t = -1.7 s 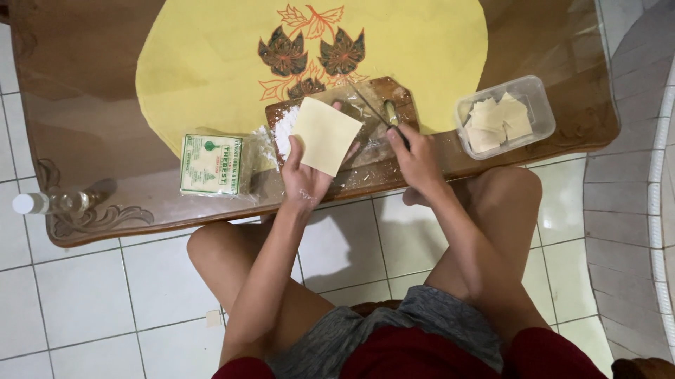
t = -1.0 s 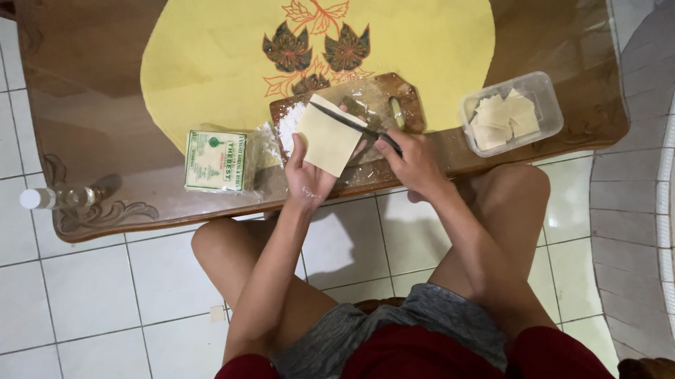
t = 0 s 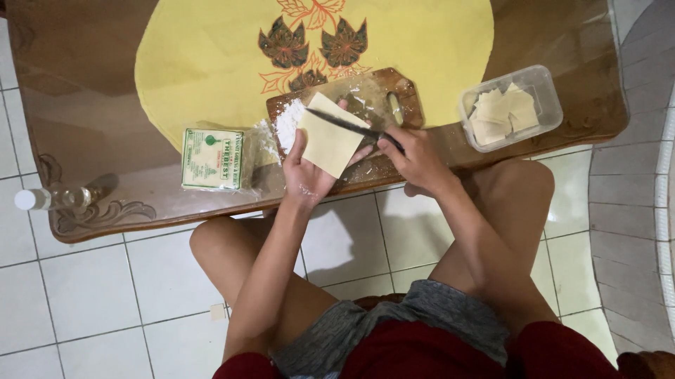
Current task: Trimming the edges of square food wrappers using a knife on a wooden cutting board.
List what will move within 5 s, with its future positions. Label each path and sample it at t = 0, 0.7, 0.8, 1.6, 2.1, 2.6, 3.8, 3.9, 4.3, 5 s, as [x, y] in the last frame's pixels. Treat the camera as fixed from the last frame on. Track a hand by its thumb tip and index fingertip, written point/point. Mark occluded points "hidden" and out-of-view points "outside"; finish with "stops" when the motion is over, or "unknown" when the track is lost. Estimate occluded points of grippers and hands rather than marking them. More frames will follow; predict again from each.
black-handled knife: [356, 128] [352, 133] [361, 125] [339, 141] [335, 142] [341, 130] [351, 115] [356, 107] [377, 89] [389, 96]
left hand: [299, 118]/[332, 102] [299, 124]/[327, 100] [297, 122]/[325, 100] [311, 122]/[327, 111] [309, 117]/[321, 98] [307, 122]/[326, 112] [311, 128]/[327, 121] [313, 128]/[326, 120] [330, 128]/[338, 122] [315, 122]/[340, 119]
right hand: [377, 134]/[382, 145] [374, 144]/[384, 152] [377, 135]/[384, 152] [351, 157]/[354, 152] [345, 155]/[351, 152] [353, 143]/[357, 154] [358, 131]/[364, 144] [369, 128]/[371, 139] [359, 143]/[374, 135] [384, 119]/[384, 130]

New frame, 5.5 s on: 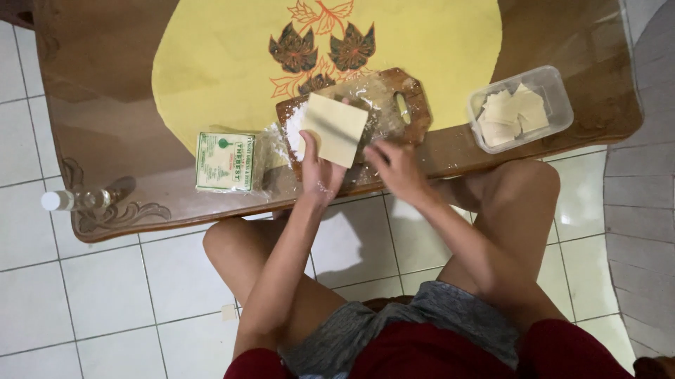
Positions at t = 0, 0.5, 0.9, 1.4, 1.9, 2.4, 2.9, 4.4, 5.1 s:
stack of square yellow wrappers: [332, 131] [329, 128] [331, 131] [324, 133] [329, 129] [323, 126] [320, 130] [326, 129] [319, 127]
black-handled knife: [349, 138] [349, 130] [354, 119] [339, 148] [357, 122] [398, 100] [388, 101] [358, 125] [364, 133]
left hand: [298, 120]/[331, 109] [290, 114]/[327, 96] [295, 120]/[329, 102] [288, 118]/[323, 99] [295, 116]/[328, 100] [289, 111]/[318, 96] [290, 114]/[311, 105] [324, 140]/[326, 119] [314, 129]/[314, 105]
right hand: [363, 150]/[369, 169] [364, 143]/[370, 149] [372, 135]/[375, 146] [356, 163]/[362, 166] [371, 138]/[375, 156] [407, 115]/[400, 133] [404, 117]/[403, 133] [381, 141]/[378, 167] [383, 140]/[375, 161]

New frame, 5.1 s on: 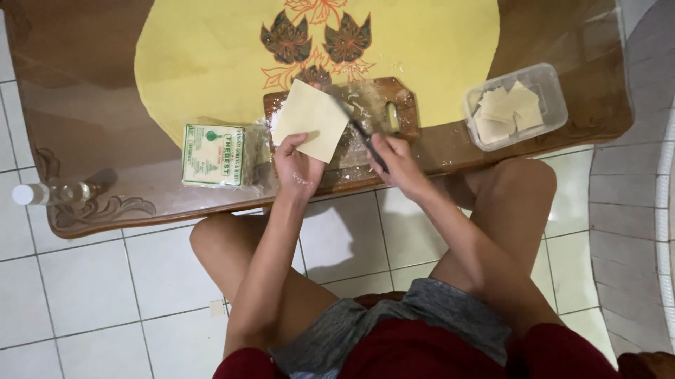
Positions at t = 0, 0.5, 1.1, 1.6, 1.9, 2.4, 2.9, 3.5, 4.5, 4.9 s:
stack of square yellow wrappers: [311, 121] [340, 122] [337, 129] [311, 122] [311, 120] [318, 122] [387, 109] [354, 141] [323, 127] [327, 128]
black-handled knife: [358, 127] [394, 81] [395, 77] [358, 127] [340, 120] [373, 109] [456, 54] [333, 181] [344, 127] [345, 115]
left hand: [306, 123]/[306, 98] [327, 137]/[327, 105] [331, 125]/[340, 122] [309, 125]/[322, 114] [314, 132]/[317, 117] [322, 139]/[324, 119] [366, 157]/[369, 121] [325, 125]/[360, 112] [325, 139]/[330, 105] [331, 138]/[336, 94]
right hand: [377, 135]/[369, 156] [371, 133]/[378, 121] [378, 125]/[384, 120] [367, 149]/[365, 142] [359, 147]/[360, 138] [380, 127]/[378, 127] [413, 103]/[434, 86] [358, 167]/[354, 168] [358, 144]/[360, 138] [364, 136]/[366, 128]

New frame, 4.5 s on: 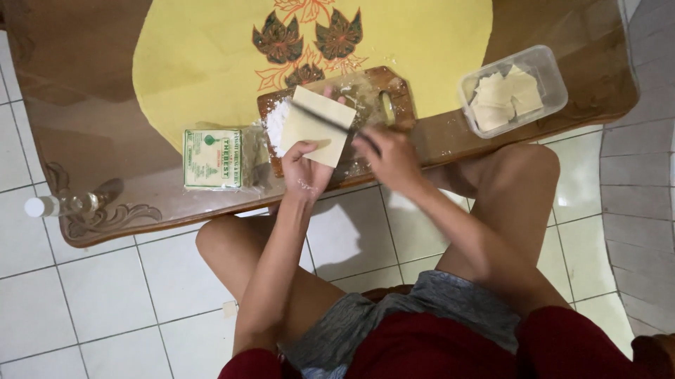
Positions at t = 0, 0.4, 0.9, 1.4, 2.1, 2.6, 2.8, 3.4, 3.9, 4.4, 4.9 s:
stack of square yellow wrappers: [316, 126] [319, 127] [318, 129] [320, 130] [310, 124] [310, 121] [313, 123] [317, 123] [335, 140] [323, 144] [328, 139]
black-handled knife: [337, 125] [338, 113] [339, 126] [334, 137] [339, 126] [333, 128] [341, 122] [358, 106] [380, 88] [341, 134] [333, 131]
left hand: [318, 138]/[322, 104] [324, 137]/[326, 92] [318, 128]/[328, 104] [320, 123]/[334, 102] [306, 124]/[312, 99] [305, 130]/[309, 105] [306, 130]/[311, 107] [310, 124]/[316, 102] [318, 121]/[330, 115] [263, 129]/[317, 97] [323, 147]/[331, 126]
right hand: [353, 141]/[355, 136] [358, 133]/[360, 125] [354, 139]/[356, 139] [352, 152]/[354, 149] [354, 141]/[356, 140] [353, 146]/[357, 140] [356, 141]/[358, 139] [366, 122]/[364, 126] [359, 144]/[370, 128] [338, 173]/[339, 171] [352, 148]/[357, 157]

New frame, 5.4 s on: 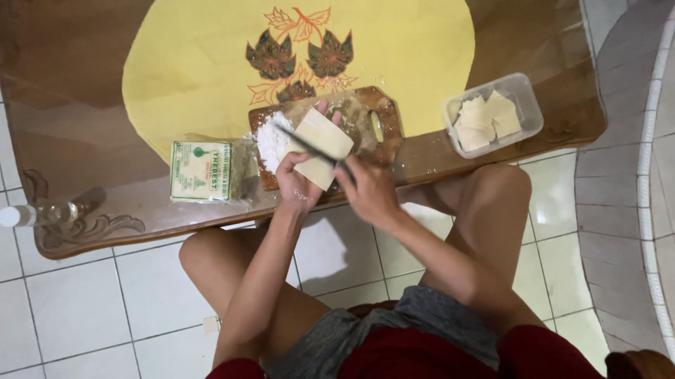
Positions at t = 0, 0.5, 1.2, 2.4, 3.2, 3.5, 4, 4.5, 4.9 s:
black-handled knife: [313, 149] [332, 131] [325, 135] [322, 143] [331, 135] [330, 134] [347, 117] [320, 155] [334, 140]
left hand: [311, 134]/[325, 106] [305, 143]/[319, 114] [310, 149]/[318, 105] [308, 152]/[318, 134] [308, 138]/[322, 124] [307, 138]/[322, 125] [304, 133]/[318, 114] [307, 151]/[317, 114] [305, 155]/[317, 111]
right hand: [333, 170]/[339, 174] [346, 150]/[353, 158] [338, 153]/[346, 164] [338, 160]/[349, 169] [346, 152]/[354, 163] [345, 152]/[355, 162] [357, 139]/[367, 149] [337, 168]/[348, 176] [349, 157]/[360, 166]

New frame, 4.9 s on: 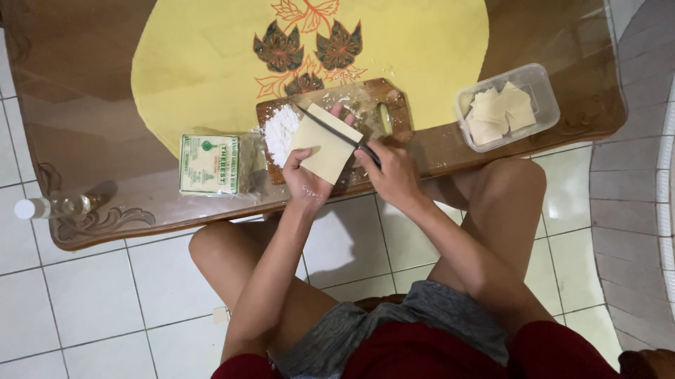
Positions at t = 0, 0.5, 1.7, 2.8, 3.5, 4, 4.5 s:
black-handled knife: [341, 135] [344, 125] [364, 118] [338, 153] [330, 130] [329, 134] [318, 143]
left hand: [312, 150]/[323, 106] [307, 134]/[319, 110] [276, 123]/[321, 109] [320, 150]/[332, 142] [308, 148]/[319, 120] stops
right hand: [355, 152]/[366, 161] [357, 142]/[372, 152] [352, 170]/[361, 152] [334, 182]/[343, 185] [345, 151]/[355, 165] [342, 154]/[350, 155] [337, 167]/[347, 163]

